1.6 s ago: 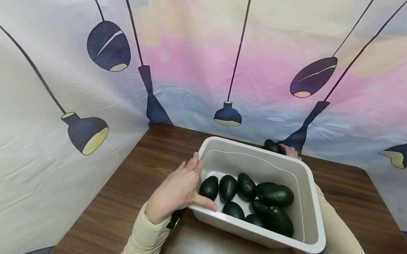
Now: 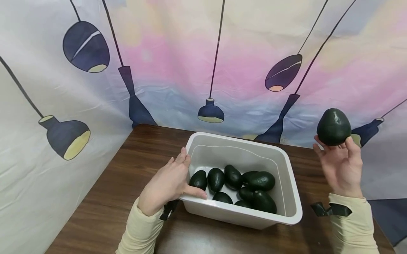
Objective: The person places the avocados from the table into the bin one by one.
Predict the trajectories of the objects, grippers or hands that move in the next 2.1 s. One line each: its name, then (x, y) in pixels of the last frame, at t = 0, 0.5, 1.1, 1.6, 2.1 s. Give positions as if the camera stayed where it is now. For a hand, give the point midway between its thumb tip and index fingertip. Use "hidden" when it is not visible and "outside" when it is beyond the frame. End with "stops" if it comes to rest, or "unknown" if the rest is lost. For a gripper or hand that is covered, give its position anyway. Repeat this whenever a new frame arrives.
dark green avocado: (334, 127) (335, 129) (302, 145) (283, 154) (247, 169)
right hand: (334, 131) (338, 131) (313, 140) (285, 150) unknown

